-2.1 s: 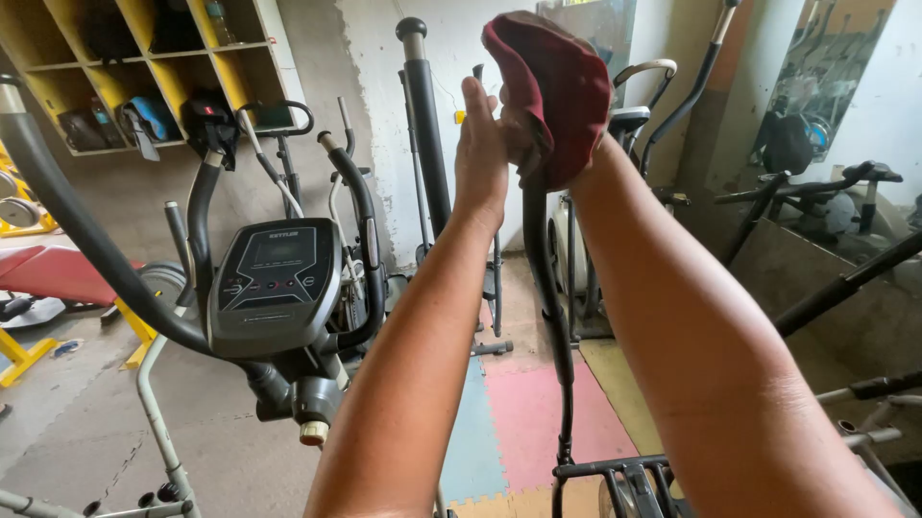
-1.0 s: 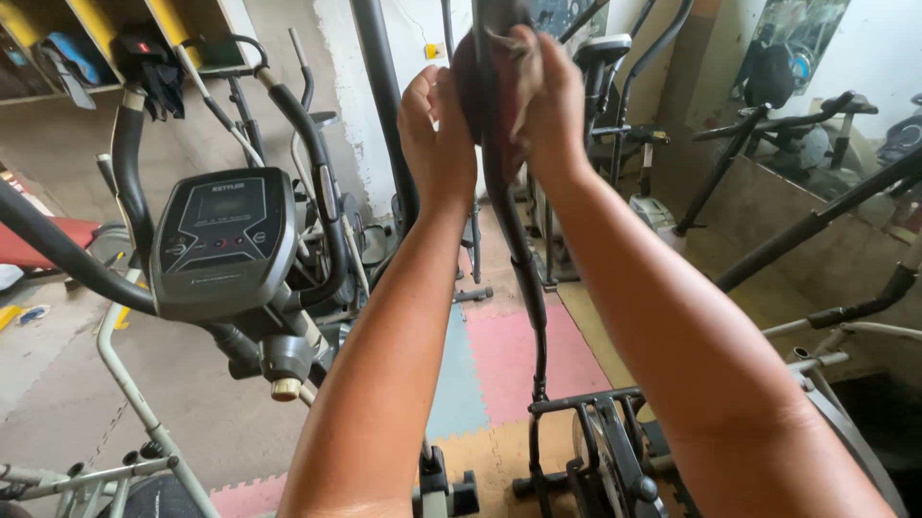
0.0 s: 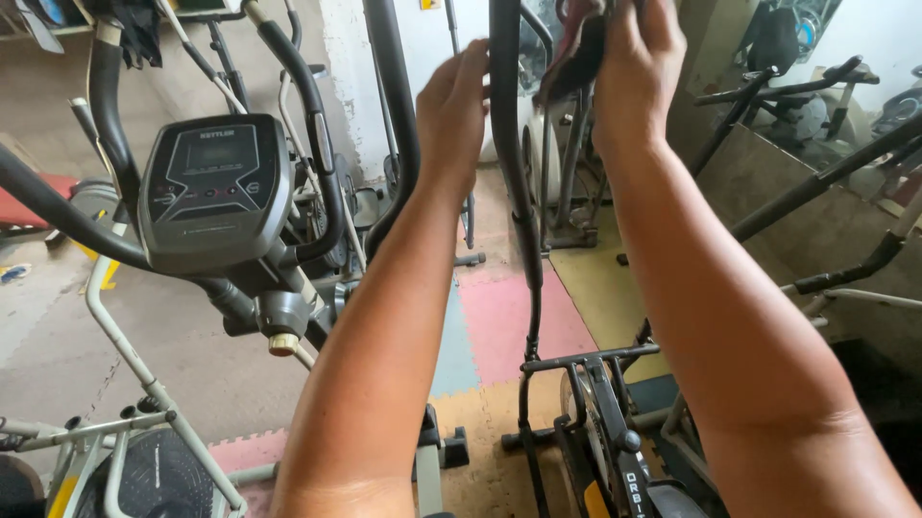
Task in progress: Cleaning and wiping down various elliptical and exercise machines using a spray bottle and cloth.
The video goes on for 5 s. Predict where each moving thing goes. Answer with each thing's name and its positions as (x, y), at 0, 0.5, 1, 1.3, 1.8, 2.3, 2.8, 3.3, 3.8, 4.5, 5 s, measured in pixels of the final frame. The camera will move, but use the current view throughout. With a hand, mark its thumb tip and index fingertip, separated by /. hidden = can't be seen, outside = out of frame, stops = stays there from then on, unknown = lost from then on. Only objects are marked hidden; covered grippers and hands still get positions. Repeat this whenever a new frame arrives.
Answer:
maroon and black cleaning cloth: (575, 50) (490, 87) (511, 208) (575, 228) (541, 258) (546, 250) (543, 261) (525, 246) (529, 265) (535, 292) (535, 317)
left hand: (475, 53)/(487, 48) (483, 112)/(462, 72) (531, 216)/(512, 221) (528, 230)/(505, 206) (528, 233)/(517, 211) (530, 231)/(516, 212) (533, 235)/(516, 211) (523, 241)/(514, 209) (543, 267)/(531, 242) (550, 291)/(541, 276) (546, 320)/(540, 306)
right hand: outside (493, 147)/(476, 111) (538, 239)/(520, 228) (572, 243)/(598, 203) (527, 286)/(545, 257) (527, 273)/(541, 244) (527, 281)/(547, 257) (512, 244)/(519, 219) (520, 260)/(538, 244) (517, 292)/(531, 281) (519, 319)/(529, 311)

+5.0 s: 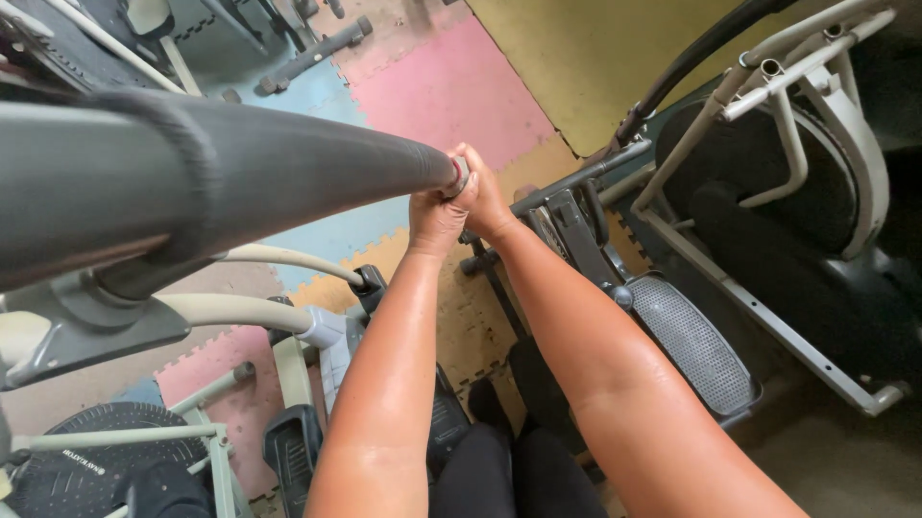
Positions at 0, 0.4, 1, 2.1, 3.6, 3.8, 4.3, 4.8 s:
maroon and black cleaning cloth: (458, 176) (460, 191) (480, 208) (562, 275) (587, 173) (634, 210) (621, 194) (587, 218)
left hand: (477, 181)/(462, 153) (479, 194)/(462, 173) (486, 227)/(434, 193) (555, 263)/(560, 268) (626, 196)/(621, 182) (647, 232)/(645, 224) (620, 212)/(640, 198) (622, 235)/(616, 222)
right hand: (434, 186)/(446, 165) (437, 201)/(451, 179) (477, 227)/(475, 197) (573, 262)/(574, 244) (596, 246)/(599, 240) (673, 218)/(647, 214) (615, 212)/(597, 217) (564, 237)/(561, 239)

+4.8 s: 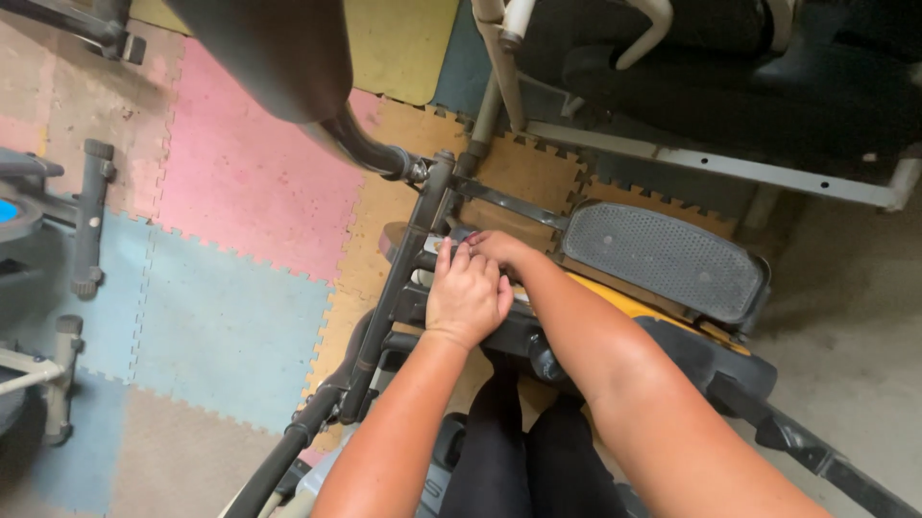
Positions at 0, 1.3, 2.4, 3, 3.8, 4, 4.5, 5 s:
maroon and black cleaning cloth: (464, 240) (684, 471) outside (524, 253) outside outside outside outside
left hand: (503, 280)/(488, 265) (582, 451)/(491, 397) unknown
right hand: (463, 251)/(462, 250) (795, 460)/(714, 414) outside (521, 250)/(504, 200) unknown

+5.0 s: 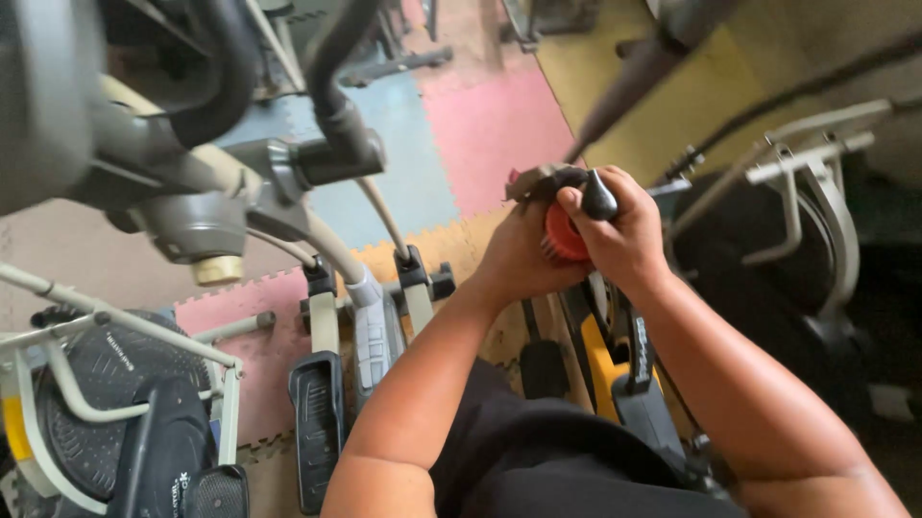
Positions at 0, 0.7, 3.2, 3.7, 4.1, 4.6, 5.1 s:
maroon and black cleaning cloth: (545, 183) outside outside outside outside outside (386, 48)
red ribbed pump spray bottle: (571, 230) (451, 3) hidden outside outside outside (438, 98)
left hand: (594, 265)/(576, 177) outside outside outside outside outside (457, 111)/(393, 47)
right hand: (562, 193)/(576, 189) outside unknown

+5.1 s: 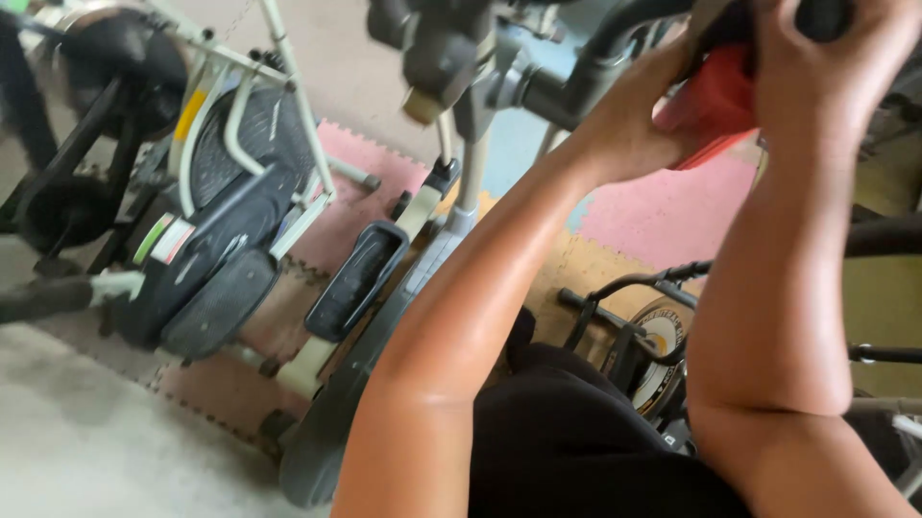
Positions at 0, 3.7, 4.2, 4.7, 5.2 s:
maroon and black cleaning cloth: (717, 29) outside outside outside outside
red ribbed pump spray bottle: (716, 104) hidden outside outside outside

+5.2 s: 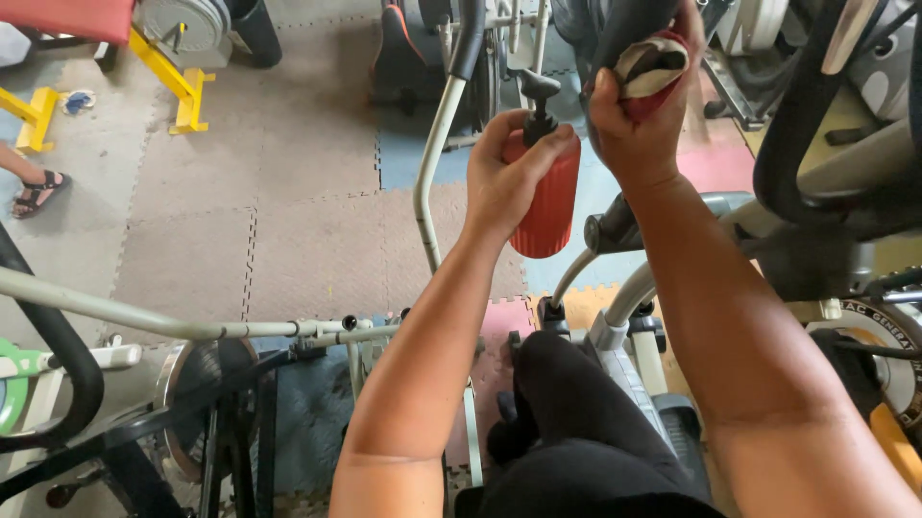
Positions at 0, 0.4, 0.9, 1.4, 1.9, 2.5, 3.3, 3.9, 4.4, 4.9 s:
maroon and black cleaning cloth: (651, 72) (680, 76) (471, 133) (385, 219) (132, 311) (142, 303) (160, 284) (149, 290) (151, 284) hidden
red ribbed pump spray bottle: (542, 187) (520, 197) (426, 220) (377, 274) (312, 362) (282, 393) (226, 374) (170, 359) (92, 358) (46, 381)
left hand: (560, 127)/(546, 117) (540, 152)/(518, 142) (421, 173)/(405, 169) (359, 249)/(350, 253) (277, 338)/(268, 347) (232, 371)/(252, 365) (162, 345)/(187, 352) (81, 310)/(104, 343) (5, 312)/(25, 327) outside/(54, 336)
right hand: (602, 76)/(680, 6) (629, 78)/(695, 48) (443, 170)/(435, 145) (378, 240)/(368, 232) (106, 300)/(111, 295) (111, 301)/(129, 301) (155, 316)/(142, 268) (155, 325)/(133, 285) (148, 318)/(138, 286) (47, 284)/(45, 267)

